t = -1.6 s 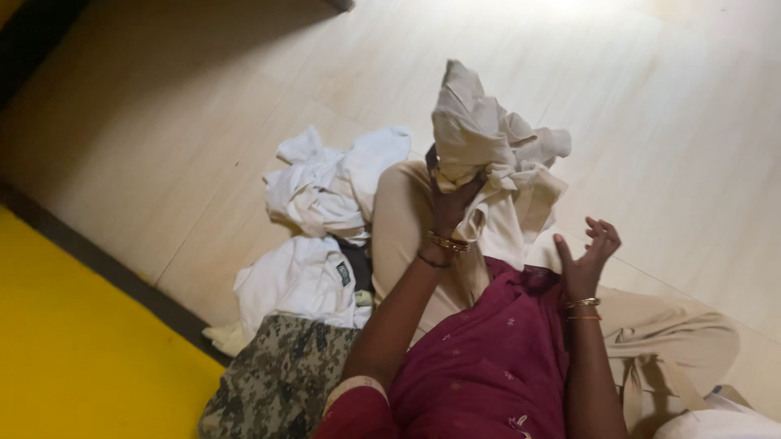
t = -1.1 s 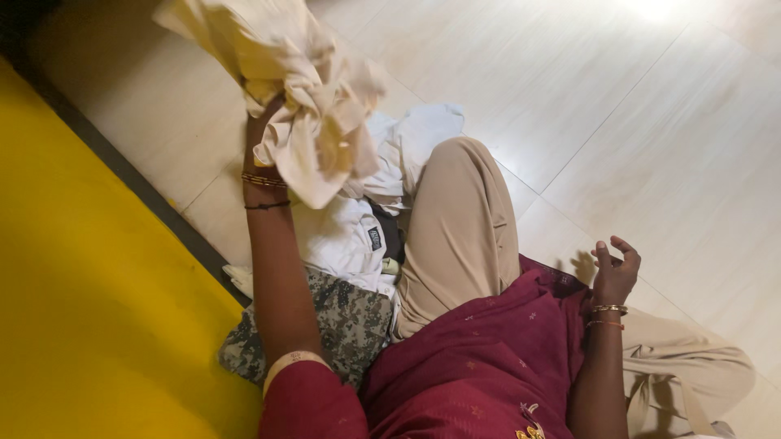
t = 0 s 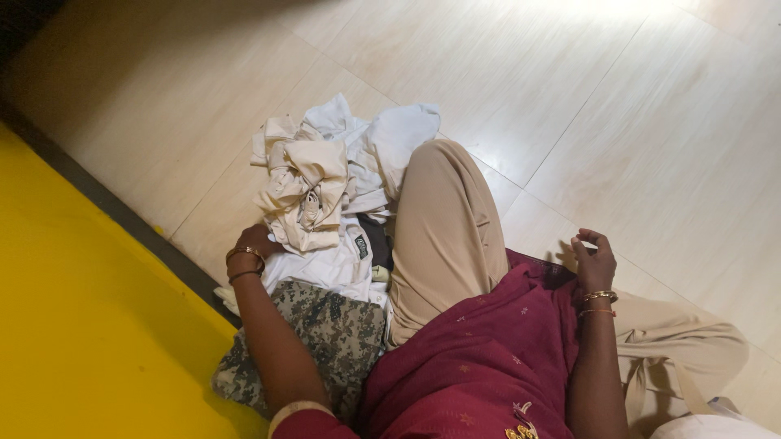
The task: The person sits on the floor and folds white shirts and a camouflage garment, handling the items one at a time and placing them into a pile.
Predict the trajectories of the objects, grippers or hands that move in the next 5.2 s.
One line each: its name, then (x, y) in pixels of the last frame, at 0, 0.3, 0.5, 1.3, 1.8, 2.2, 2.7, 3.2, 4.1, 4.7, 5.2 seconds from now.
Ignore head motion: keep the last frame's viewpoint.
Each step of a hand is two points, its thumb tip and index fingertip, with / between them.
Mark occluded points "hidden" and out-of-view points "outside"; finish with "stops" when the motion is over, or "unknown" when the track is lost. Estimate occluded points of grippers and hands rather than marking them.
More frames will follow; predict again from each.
white shirt with dark collar label: (330, 262) (341, 238) (418, 284) (581, 200) (559, 195) (619, 220) (613, 215) (605, 218) (620, 232) (636, 233) (616, 236)
left hand: (288, 250)/(275, 239) (305, 260)/(283, 258) (308, 293)/(322, 266) (559, 263)/(558, 263) (525, 211)/(490, 179) (536, 181)/(545, 175) (511, 162)/(503, 152) (523, 216)/(509, 193) (540, 227)/(531, 220) (559, 240)/(543, 234) (552, 244)/(546, 239)
right hand: (574, 239)/(582, 233) (568, 240)/(574, 235) (567, 243)/(572, 239) (611, 255)/(611, 253) (586, 232)/(608, 239) (659, 246)/(661, 242) (570, 257)/(578, 260) (551, 261)/(567, 236) (571, 250)/(585, 246) (569, 244)/(576, 246) (559, 248)/(557, 251)

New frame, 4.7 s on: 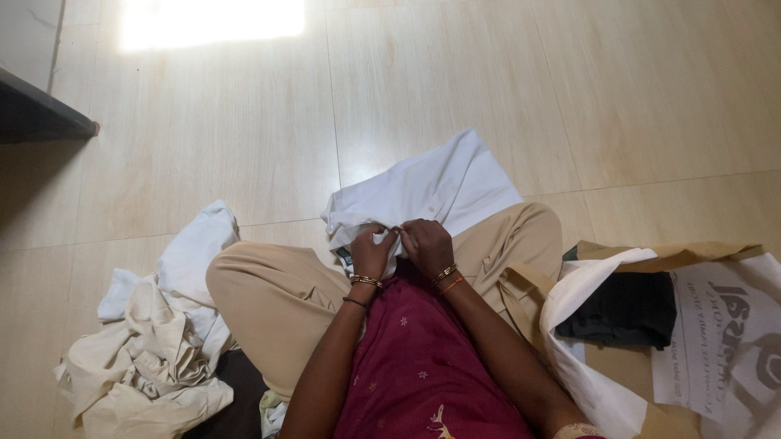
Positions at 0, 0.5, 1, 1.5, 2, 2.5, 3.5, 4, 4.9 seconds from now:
white shirt with dark collar label: (421, 198) (419, 203) (430, 201) (439, 198) (436, 198) (432, 199) (427, 203) stops
left hand: (396, 230)/(386, 233) (398, 234)/(392, 232) (410, 245)/(409, 244) (399, 236)/(390, 239) (399, 228)/(393, 229) (400, 229)/(392, 233) (391, 226)/(395, 229) (396, 225)/(391, 227) (403, 228)/(392, 227)
right hand: (400, 232)/(405, 229) (405, 232)/(407, 234) (414, 216)/(415, 221) (407, 228)/(405, 223) (409, 226)/(413, 219) (403, 230)/(411, 229) (435, 203)/(432, 206) (424, 222)/(421, 208) (410, 231)/(409, 226)

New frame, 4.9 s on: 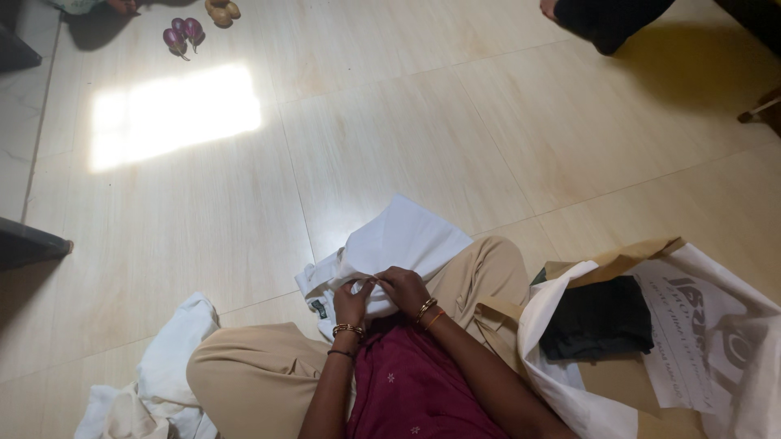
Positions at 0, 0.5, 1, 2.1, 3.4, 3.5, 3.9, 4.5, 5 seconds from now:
white shirt with dark collar label: (384, 254) (384, 254) (379, 257) (380, 259) (419, 189) (529, 149) (370, 270) (419, 283) (307, 345)
left hand: (373, 280)/(364, 281) (368, 283)/(359, 281) (370, 278)/(367, 274) (369, 280)/(374, 277) (333, 275)/(326, 276) (330, 274)/(325, 274) (332, 273)/(324, 274) (337, 271)/(348, 257) (252, 347)/(222, 328)
right hand: (378, 281)/(377, 276) (375, 286)/(380, 279) (377, 274)/(379, 277) (408, 252)/(409, 249) (478, 170)/(480, 169) (497, 189)/(496, 186) (382, 343)/(381, 341) (409, 272)/(409, 264) (413, 299)/(408, 290)

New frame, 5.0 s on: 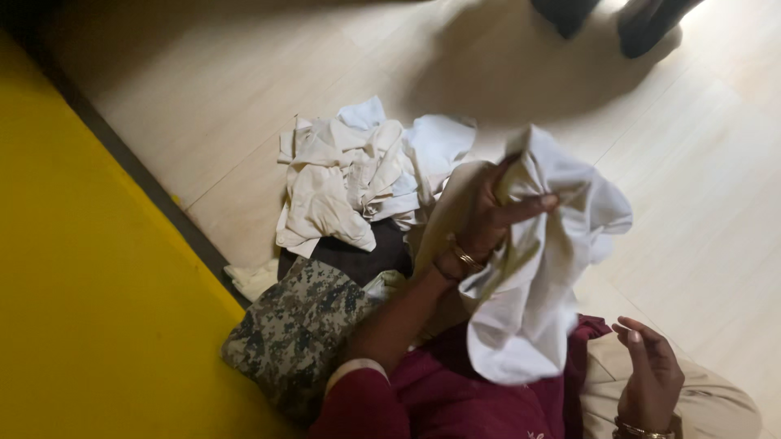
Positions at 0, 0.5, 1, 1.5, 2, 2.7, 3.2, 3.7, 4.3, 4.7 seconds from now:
white shirt with dark collar label: (543, 250) (248, 59) (483, 228) stops
camouflage shirt: (297, 332) (297, 332) (297, 332) (390, 348) outside (671, 302) (690, 277) (738, 274) (642, 284) (640, 293)
left hand: (548, 208)/(542, 172) (333, 145)/(292, 112) (355, 271)/(358, 248) (363, 345)/(357, 325) (708, 276)/(664, 247) (557, 324)/(557, 319) (528, 228)/(527, 232) (517, 209)/(521, 215) (530, 237)/(522, 227) (544, 263)/(539, 247)
right hand: (628, 332)/(627, 321) (572, 318)/(565, 312) (561, 324)/(553, 320) (552, 327)/(548, 323) (587, 340)/(571, 323) (632, 330)/(652, 352) (665, 285)/(698, 284) outside (551, 293)/(572, 280) (553, 304)/(561, 300)

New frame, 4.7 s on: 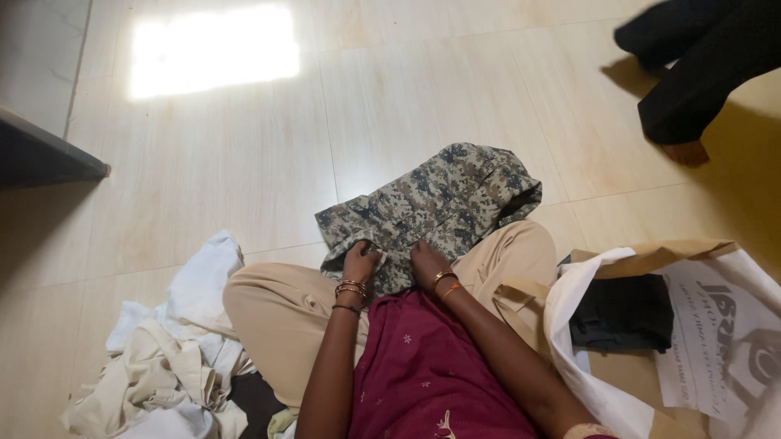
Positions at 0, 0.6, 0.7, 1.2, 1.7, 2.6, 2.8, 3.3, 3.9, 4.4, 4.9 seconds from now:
camouflage shirt: (430, 213) (433, 212) (434, 212) (442, 214) (444, 211) (447, 214) (447, 213) (445, 209) stops
left hand: (380, 250)/(368, 242) (389, 250)/(385, 259) (391, 253)/(391, 259) (399, 261)/(395, 263) (399, 260)/(396, 257) (401, 261)/(398, 258) (400, 256)/(398, 255) (406, 266)/(392, 267) (392, 261)/(380, 264) (394, 258)/(383, 260) (397, 256)/(388, 257)
right hand: (415, 264)/(416, 256) (402, 262)/(404, 247) (400, 260)/(402, 250) (402, 262)/(411, 260) (404, 263)/(412, 263) (410, 256)/(414, 262) (413, 250)/(414, 259) (419, 241)/(422, 244) (416, 253)/(418, 246) (406, 254)/(409, 248) (404, 258)/(410, 253)

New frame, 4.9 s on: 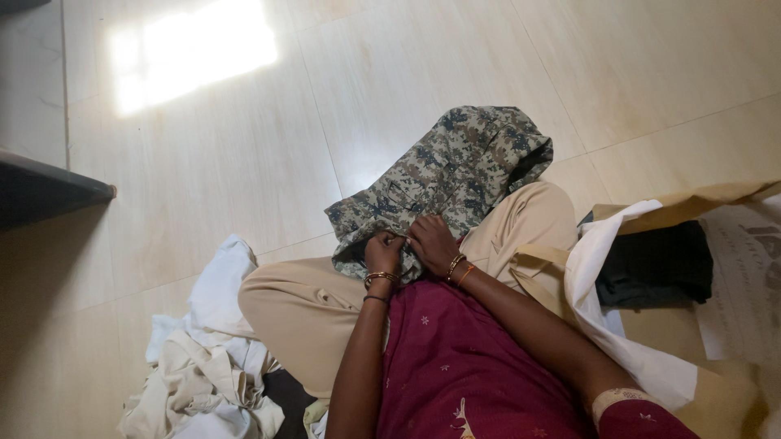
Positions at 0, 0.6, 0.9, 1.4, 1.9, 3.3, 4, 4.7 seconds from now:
camouflage shirt: (439, 183) (443, 183) (443, 185) (438, 189) (432, 191) (435, 192) (423, 200) (422, 198)
left hand: (403, 238)/(396, 240) (400, 231)/(400, 240) (411, 240)/(407, 233) (401, 233)/(400, 238) (411, 232)/(410, 234) (416, 251)/(403, 249) (398, 242)/(395, 240) (400, 236)/(402, 232)
right hand: (409, 240)/(414, 234) (423, 209)/(425, 212) (409, 234)/(413, 231) (409, 234)/(410, 219) (413, 226)/(421, 225) (428, 206)/(431, 214) (448, 231)/(444, 211) (410, 235)/(416, 223)

